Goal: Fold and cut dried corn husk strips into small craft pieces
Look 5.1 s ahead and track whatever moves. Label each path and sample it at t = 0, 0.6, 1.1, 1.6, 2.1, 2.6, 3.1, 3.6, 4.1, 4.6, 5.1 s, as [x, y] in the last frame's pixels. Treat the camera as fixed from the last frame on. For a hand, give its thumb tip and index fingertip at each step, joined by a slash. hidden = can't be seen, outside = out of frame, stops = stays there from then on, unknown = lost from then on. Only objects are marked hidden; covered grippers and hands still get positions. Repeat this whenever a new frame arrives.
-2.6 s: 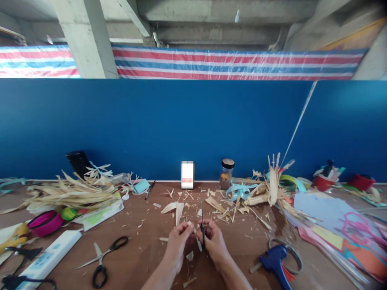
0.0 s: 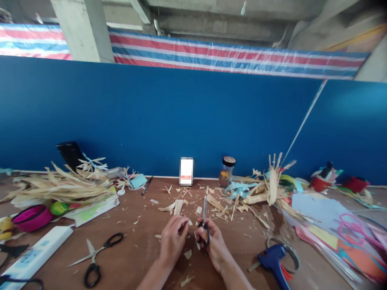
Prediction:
black-handled scissors: [204, 222] [205, 224] [202, 222] [189, 237] [189, 237] [189, 238] [190, 238] [203, 223] [204, 223] [203, 223] [201, 224]
small corn husk strip: [190, 223] [198, 223] [192, 222] [178, 216] [179, 216] [178, 215] [177, 214] [193, 222] [194, 223] [193, 224] [183, 216]
left hand: [188, 224]/[190, 221] [191, 223]/[190, 213] [191, 222]/[190, 225] [174, 215]/[175, 213] [174, 214]/[175, 213] [174, 215]/[175, 213] [175, 214]/[175, 215] [194, 224]/[192, 231] [193, 223]/[194, 228] [192, 222]/[193, 228] [184, 217]/[184, 216]
right hand: [199, 227]/[200, 221] [197, 232]/[201, 222] [195, 230]/[199, 220] [195, 243]/[186, 244] [194, 243]/[185, 244] [193, 245]/[185, 246] [193, 245]/[187, 242] [195, 232]/[199, 221] [197, 231]/[199, 222] [196, 231]/[199, 222] [200, 227]/[196, 225]

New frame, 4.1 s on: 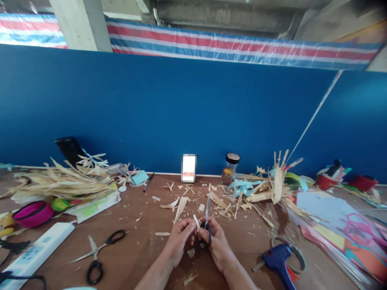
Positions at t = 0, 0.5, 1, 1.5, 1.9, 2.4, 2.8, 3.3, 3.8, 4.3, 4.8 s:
black-handled scissors: [207, 222] [206, 221] [204, 223] [195, 236] stops
small corn husk strip: [197, 222] [196, 222] [185, 215] [179, 211] stops
left hand: [196, 222]/[197, 226] [195, 221]/[196, 226] [187, 216]/[186, 214] [177, 214]/[177, 213] [179, 215]/[179, 213] [179, 213]/[180, 213] [181, 214]/[180, 213] [182, 214]/[182, 210] stops
right hand: [200, 230]/[202, 220] [199, 230]/[202, 221] [203, 227]/[199, 224] [200, 242]/[191, 244] [201, 241]/[192, 244] [200, 240]/[193, 243] [199, 242]/[192, 244] [199, 243]/[191, 244] [199, 241]/[193, 243] stops

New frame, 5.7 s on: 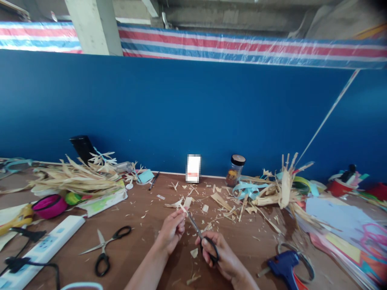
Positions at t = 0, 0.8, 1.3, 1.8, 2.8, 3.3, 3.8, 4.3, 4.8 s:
black-handled scissors: [201, 237] [220, 221] [219, 220] [217, 216] [207, 215] stops
small corn husk strip: [183, 209] [182, 211] [185, 212] [187, 213] [192, 217] [193, 218] stops
left hand: [187, 213]/[186, 211] [186, 213]/[184, 210] [189, 216]/[189, 211] [191, 217]/[191, 212] [196, 221]/[196, 216] [197, 223]/[198, 218] stops
right hand: [203, 239]/[197, 245] [225, 232]/[223, 217] [222, 226]/[223, 221] [221, 221]/[219, 211] [211, 223]/[209, 215] [213, 223]/[209, 213] [217, 225]/[209, 212] [217, 225]/[208, 217] [216, 225]/[208, 217]

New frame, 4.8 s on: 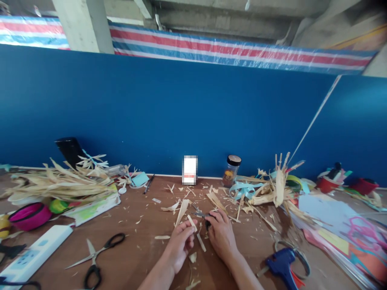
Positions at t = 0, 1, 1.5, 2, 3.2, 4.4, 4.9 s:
small corn husk strip: [192, 222] [192, 223] [191, 222] [192, 220] [193, 221] [199, 226] [198, 227]
left hand: [196, 228]/[196, 221] [197, 227]/[198, 222] [195, 225]/[195, 220] [197, 224]/[194, 221] [196, 224]/[194, 228] [200, 231]/[205, 223] [198, 230]/[203, 224]
right hand: [214, 227]/[205, 219] [213, 226]/[206, 220] [210, 226]/[202, 220] [199, 229]/[196, 228] [199, 230]/[196, 229] [203, 225]/[200, 227] [202, 226]/[199, 228]

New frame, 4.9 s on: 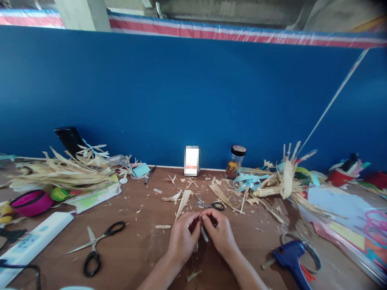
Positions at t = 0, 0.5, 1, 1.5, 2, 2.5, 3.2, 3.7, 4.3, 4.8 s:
small corn husk strip: [200, 217] [199, 220] [200, 222] [199, 222] [190, 213] [202, 218] [200, 222] [222, 249] [185, 212] [187, 212]
left hand: [201, 220]/[206, 214] [200, 217]/[202, 220] [200, 217]/[201, 222] [197, 215]/[199, 222] [190, 209]/[192, 214] [201, 217]/[201, 213] [200, 217]/[201, 217] [215, 249]/[227, 249] [187, 210]/[188, 210] [189, 210]/[188, 210]
right hand: [205, 216]/[201, 218] [203, 216]/[201, 218] [204, 215]/[203, 219] [204, 215]/[203, 220] [208, 211]/[207, 217] [207, 213]/[205, 211] [204, 216]/[202, 216] [205, 214]/[205, 213] [209, 228]/[209, 228] [207, 231]/[206, 232]

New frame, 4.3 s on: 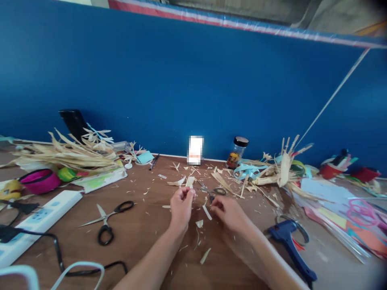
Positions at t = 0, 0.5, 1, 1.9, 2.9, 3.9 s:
small corn husk strip: [192, 192] [193, 192] [198, 200] [198, 204] stops
short corn husk offcut: [207, 212] [204, 211] [206, 198] [204, 204] stops
long tapered corn husk piece: [189, 184] [189, 184] [189, 184] [189, 184] [197, 186] [196, 201]
left hand: [194, 190]/[195, 191] [195, 191]/[194, 191] [200, 196]/[199, 194] [196, 196]/[198, 194] [196, 190]/[194, 186] [192, 189]/[192, 189]
right hand: [214, 207]/[213, 208] [211, 210]/[210, 212] [213, 199]/[210, 199] [203, 188]/[201, 189] [200, 185]/[200, 189] [198, 192]/[197, 189]

